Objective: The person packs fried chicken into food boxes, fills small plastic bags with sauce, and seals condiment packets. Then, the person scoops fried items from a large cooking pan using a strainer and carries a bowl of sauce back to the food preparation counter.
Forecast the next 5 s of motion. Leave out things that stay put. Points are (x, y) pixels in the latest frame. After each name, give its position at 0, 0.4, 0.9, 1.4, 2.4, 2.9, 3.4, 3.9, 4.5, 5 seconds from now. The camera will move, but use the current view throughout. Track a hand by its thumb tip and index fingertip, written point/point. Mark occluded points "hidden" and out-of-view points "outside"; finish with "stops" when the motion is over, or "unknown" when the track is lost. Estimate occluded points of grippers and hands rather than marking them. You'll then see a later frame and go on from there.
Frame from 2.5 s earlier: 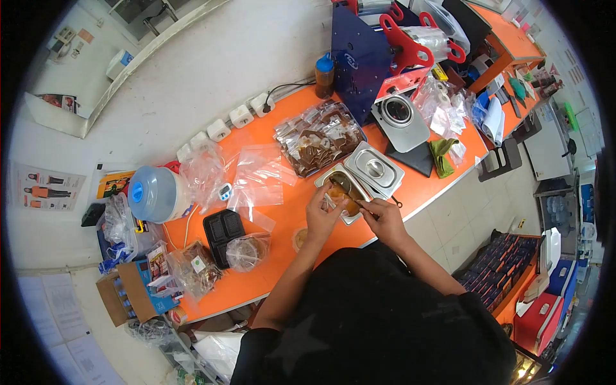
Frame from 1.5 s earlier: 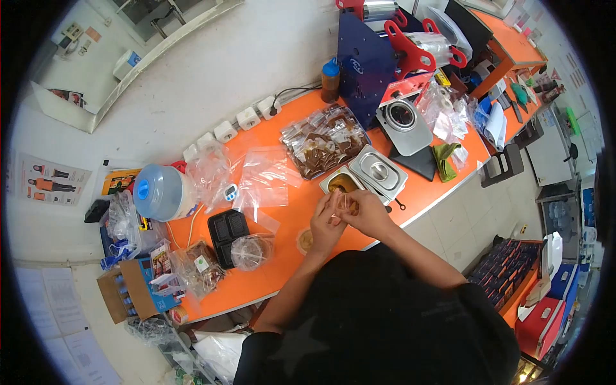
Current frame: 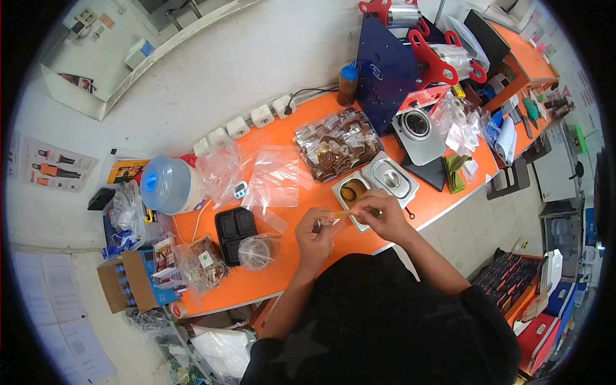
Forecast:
small clear plastic sauce bag: (336, 217) (323, 188) stops
small clear plastic sauce bag: hidden (310, 203) (339, 220) (334, 216) (350, 224) (351, 225) (352, 226) (350, 226) (348, 228) (347, 230)
left hand: (333, 214)/(332, 214) (310, 186)/(309, 184) (327, 207)/(331, 209) (325, 206)/(313, 203) (347, 218)/(354, 217) (350, 220)/(351, 218) (352, 224)/(352, 224) (353, 226)/(349, 235) (352, 231)/(350, 239) (344, 230)/(340, 237)
right hand: (356, 214)/(355, 211) (388, 201)/(387, 201) (351, 222)/(346, 222) (356, 214)/(353, 216) (354, 221)/(357, 221) (357, 224)/(361, 218) (360, 228)/(364, 224) (353, 234)/(353, 221) (352, 238)/(352, 225) (355, 237)/(359, 229)

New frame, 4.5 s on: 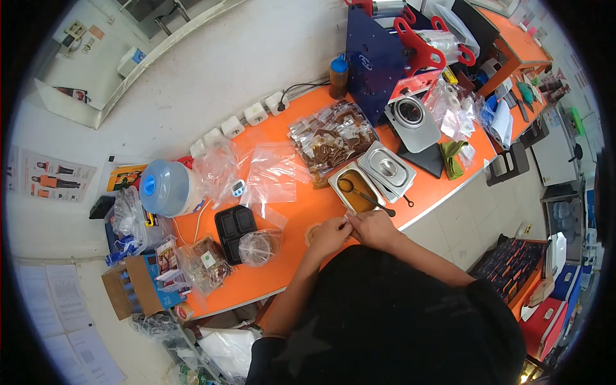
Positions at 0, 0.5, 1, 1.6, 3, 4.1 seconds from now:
small clear plastic sauce bag: (346, 218) (345, 221) (346, 221) hidden (326, 213) (332, 199)
left hand: (351, 222)/(350, 229) (343, 220)/(339, 228) (351, 224)/(345, 228) (360, 225)/(350, 193) (339, 220)/(324, 200) (350, 202)/(332, 183)
right hand: (351, 229)/(350, 216) (354, 227)/(357, 218) (352, 229)/(351, 222) (354, 210)/(363, 212) (367, 195)/(370, 195) (372, 201)/(370, 202)

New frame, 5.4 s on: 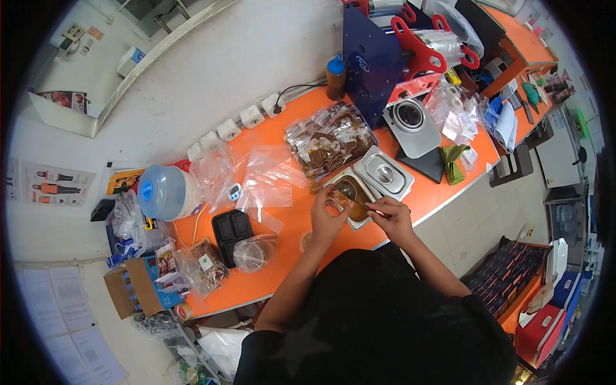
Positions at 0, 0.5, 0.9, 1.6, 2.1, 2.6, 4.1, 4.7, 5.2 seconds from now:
small clear plastic sauce bag: (316, 187) (316, 187) (316, 187) (316, 187) (316, 187) (316, 187) outside outside outside
small clear plastic sauce bag: (337, 200) (338, 202) (345, 207) (346, 211) (350, 212) (383, 181) outside outside outside
left hand: (351, 202)/(334, 183) (349, 208)/(334, 190) (351, 214)/(338, 195) (332, 215)/(329, 211) (329, 220)/(329, 213) (301, 179)/(295, 177) outside (374, 375)/(380, 367) (372, 357)/(371, 339)
right hand: (370, 212)/(367, 202) (369, 208)/(369, 201) (352, 207)/(353, 201) (350, 211)/(351, 208) (356, 213)/(356, 211) (403, 165)/(401, 170) outside outside outside

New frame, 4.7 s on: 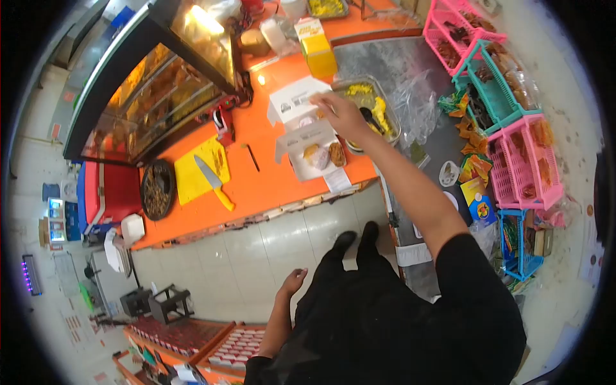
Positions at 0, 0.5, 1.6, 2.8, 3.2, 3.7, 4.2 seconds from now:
small clear plastic sauce bag: (350, 195) (305, 116) hidden hidden hidden hidden hidden
left hand: (309, 270)/(302, 265) (311, 295)/(311, 303) (110, 375)/(95, 366) (72, 302)/(75, 300) (113, 292)/(116, 291) (128, 288)/(132, 291) (95, 238)/(97, 237)
right hand: (319, 104)/(317, 97) (356, 241)/(357, 237) (276, 236)/(288, 226) (143, 285)/(149, 277) (117, 293)/(120, 289) (121, 265)/(126, 261) (106, 239)/(115, 241)

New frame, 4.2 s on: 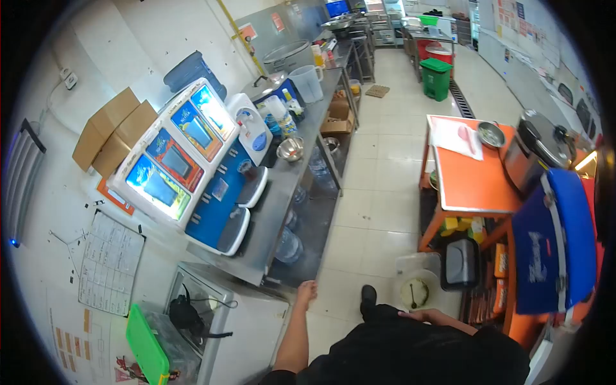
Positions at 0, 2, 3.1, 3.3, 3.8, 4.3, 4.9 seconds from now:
left hand: (311, 282)/(314, 282) (371, 74)/(369, 78) (382, 45)/(381, 46) (383, 33)/(383, 34) (380, 45)/(380, 46) (381, 42)/(381, 44) (386, 38)/(387, 40)
right hand: (398, 312)/(405, 320) (412, 78)/(414, 83) (397, 38)/(398, 40) (394, 29)/(394, 31) (371, 15)/(370, 15) (365, 21)/(366, 21) (372, 20)/(376, 24)

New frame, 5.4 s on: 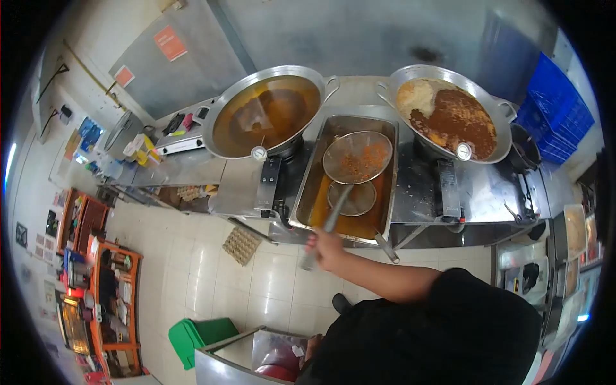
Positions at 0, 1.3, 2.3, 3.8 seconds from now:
large long-handled mesh strainer: (357, 158) (463, 51) (452, 121) hidden
left hand: (327, 332)/(325, 330) (353, 309)/(348, 308) (365, 304)/(363, 307) (312, 339)/(316, 338)
right hand: (315, 224)/(315, 230) (549, 183)/(548, 178) (541, 175)/(536, 173) (378, 217)/(378, 220)

